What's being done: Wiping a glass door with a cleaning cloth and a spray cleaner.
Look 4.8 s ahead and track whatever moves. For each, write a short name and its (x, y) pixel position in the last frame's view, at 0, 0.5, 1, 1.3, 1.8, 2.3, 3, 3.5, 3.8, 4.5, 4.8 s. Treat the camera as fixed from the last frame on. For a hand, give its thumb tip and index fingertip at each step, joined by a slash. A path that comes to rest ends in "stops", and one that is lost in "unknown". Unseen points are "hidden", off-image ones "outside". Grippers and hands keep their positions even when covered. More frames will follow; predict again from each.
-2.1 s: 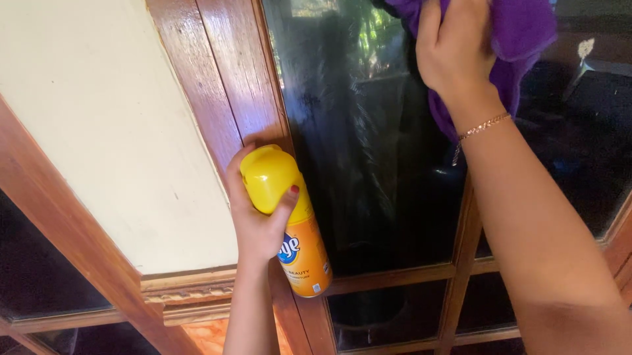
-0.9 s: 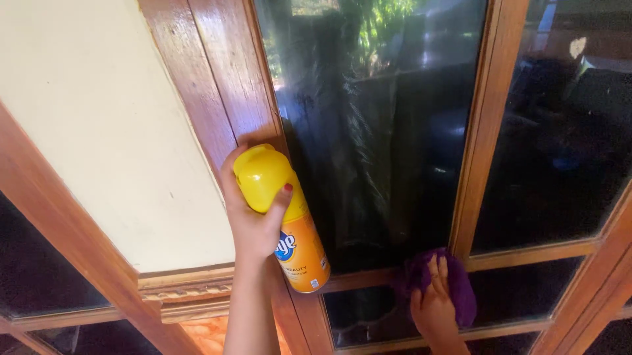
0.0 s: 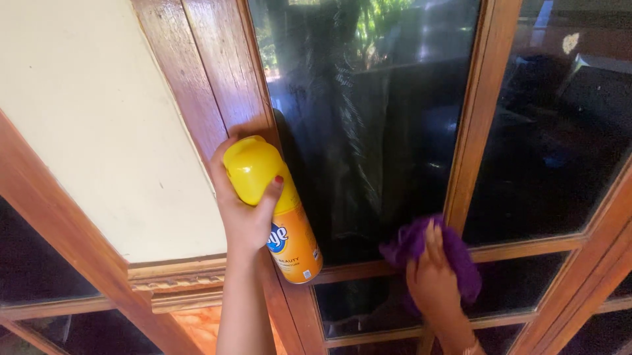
yellow and orange spray can: (275, 211) (286, 235) (289, 277) (280, 277) (274, 283) (274, 285) (273, 287) (272, 295) (268, 301) (263, 308) (265, 309)
purple cleaning cloth: (434, 258) (432, 251) (423, 198) (404, 271) (394, 231) (374, 202) (380, 220) (353, 271) (411, 262) (400, 257) (343, 262)
left hand: (278, 177)/(237, 140) (284, 199)/(247, 167) (296, 245)/(263, 214) (292, 249)/(258, 217) (286, 256)/(254, 222) (286, 256)/(253, 223) (286, 258)/(254, 224) (285, 264)/(255, 230) (283, 276)/(254, 238) (279, 287)/(249, 247) (281, 287)/(251, 247)
right hand: (414, 256)/(425, 236) (409, 249)/(420, 236) (401, 197)/(416, 168) (385, 275)/(402, 256) (365, 228)/(380, 202) (378, 207)/(379, 156) (397, 213)/(399, 181) (344, 276)/(353, 245) (387, 267)/(410, 229) (380, 257)/(391, 238) (322, 269)/(323, 237)

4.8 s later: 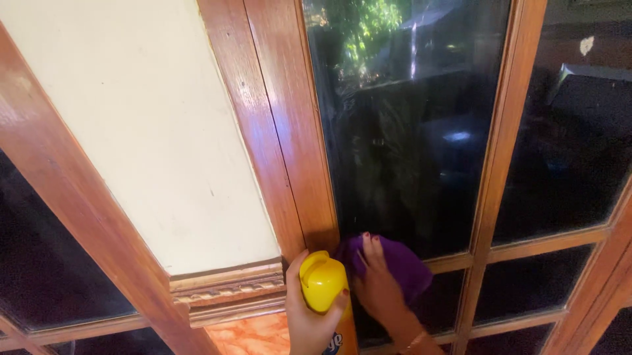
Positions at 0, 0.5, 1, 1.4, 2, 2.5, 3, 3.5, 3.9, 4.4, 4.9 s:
yellow and orange spray can: (330, 314) (335, 312) (331, 310) (333, 307) (342, 271) (349, 229) (362, 225) (358, 227) (342, 221) (334, 207) (335, 201)
purple cleaning cloth: (385, 268) (424, 254) (400, 81) (377, 169) (384, 191) (411, 55) (487, 55) (478, 120) (425, 199) (408, 46) (388, 128)
left hand: (342, 291)/(309, 254) (347, 288)/(310, 252) (344, 288)/(308, 252) (345, 287)/(312, 252) (350, 244)/(323, 223) (354, 190)/(326, 173) (373, 186)/(348, 169) (368, 190)/(346, 175) (346, 176)/(323, 151) (343, 162)/(319, 138) (343, 160)/(316, 135)
right hand: (364, 276)/(363, 244) (394, 253)/(403, 230) (360, 84)/(348, 48) (349, 171)/(349, 143) (357, 196)/(353, 170) (382, 56)/outside (458, 46)/(469, 3) (455, 125)/(473, 66) (401, 204)/(398, 175) (355, 40)/(371, 5) (358, 135)/(358, 95)

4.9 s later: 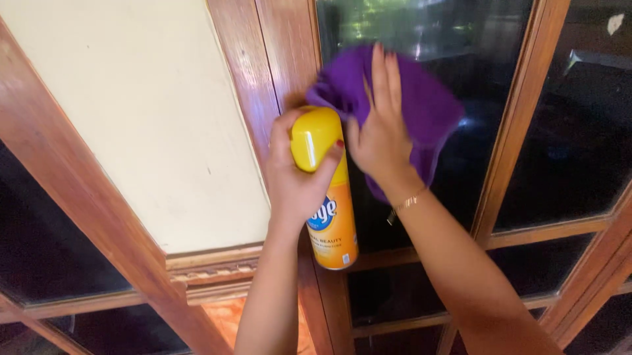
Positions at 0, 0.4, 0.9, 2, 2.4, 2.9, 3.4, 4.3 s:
yellow and orange spray can: (326, 189) (328, 188) (341, 189) (344, 186) stops
purple cleaning cloth: (390, 108) (410, 117) (521, 37) hidden (491, 134) (473, 182) (516, 55) (461, 211)
left hand: (336, 144)/(306, 113) (339, 143)/(311, 109) (343, 142)/(315, 113) (347, 137)/(322, 109) (344, 135)/(317, 109) (347, 137)/(321, 109) (353, 140)/(328, 111) (348, 136)/(323, 109)
right hand: (356, 116)/(358, 69) (372, 133)/(371, 89) (468, 32)/outside unknown

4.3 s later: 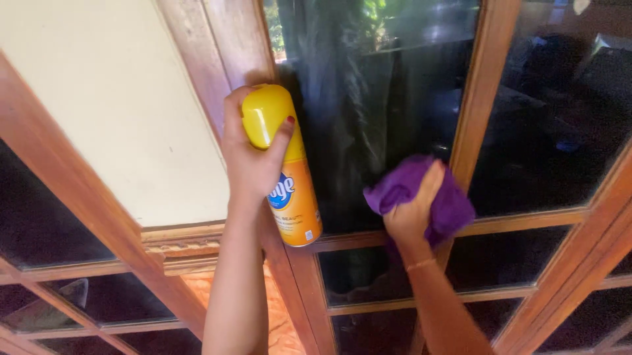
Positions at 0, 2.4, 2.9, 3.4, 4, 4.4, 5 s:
yellow and orange spray can: (283, 167) (316, 142) (312, 150) (293, 159) (311, 166) stops
purple cleaning cloth: (422, 199) hidden hidden hidden (355, 19) outside (477, 130)
left hand: (286, 120)/(258, 93) (326, 104)/(295, 77) (323, 111)/(290, 78) (292, 116)/(263, 82) (306, 126)/(280, 89) (301, 128)/(275, 93) (293, 129)/(266, 96)

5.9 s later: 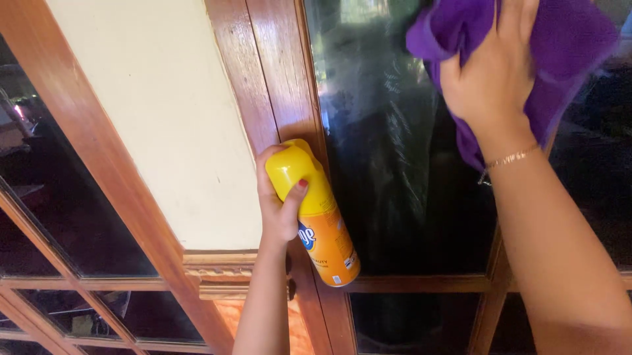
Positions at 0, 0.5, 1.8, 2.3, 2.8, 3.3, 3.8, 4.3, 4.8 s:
yellow and orange spray can: (316, 214) (317, 214) (312, 227) (308, 224) (308, 225) (310, 225) stops
purple cleaning cloth: (509, 54) (487, 145) (502, 22) (441, 207) (451, 138) (481, 42) (439, 245) (473, 98) (488, 51)
left hand: (304, 181)/(284, 151) (305, 180)/(285, 152) (298, 199)/(288, 165) (290, 197)/(278, 162) (292, 199)/(281, 165) (298, 200)/(286, 165) (295, 199)/(283, 165) (301, 201)/(289, 165) (303, 200)/(292, 165)
right hand: (446, 49)/(475, 3) (443, 137)/(455, 113) (441, 2)/outside (405, 205)/(421, 168) (407, 147)/(414, 105) (421, 35)/outside (408, 244)/(417, 208) (424, 109)/(439, 60) (432, 56)/outside

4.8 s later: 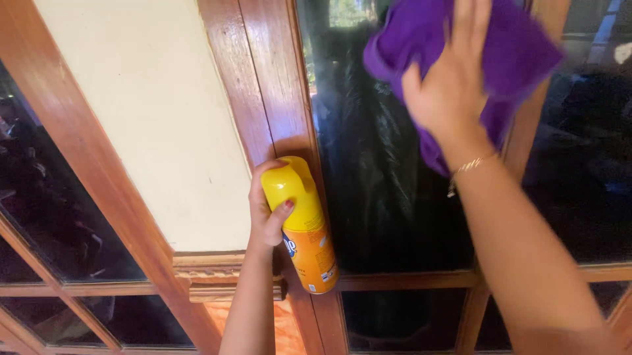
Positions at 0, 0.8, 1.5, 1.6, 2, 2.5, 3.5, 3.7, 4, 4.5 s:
yellow and orange spray can: (302, 226) (304, 222) (299, 222) (302, 222) (303, 224) (303, 225) (322, 292) (331, 308) (342, 312) (336, 318)
purple cleaning cloth: (462, 64) (417, 184) (442, 65) (429, 83) (396, 238) (371, 106) (375, 243) (391, 253) (463, 258) (397, 263)
left hand: (292, 200)/(281, 167) (290, 197)/(276, 164) (296, 199)/(281, 165) (297, 199)/(282, 165) (295, 198)/(282, 166) (299, 199)/(285, 166) (330, 265)/(312, 234) (341, 280)/(321, 251) (350, 283)/(330, 256) (346, 292)/(326, 262)
right hand: (413, 67)/(440, 15) (381, 194)/(387, 153) (405, 70)/(429, 7) (399, 90)/(421, 25) (376, 246)/(356, 221) (348, 120)/(326, 70) (346, 242)/(351, 213) (370, 261)/(363, 234) (421, 252)/(453, 222) (377, 279)/(364, 238)

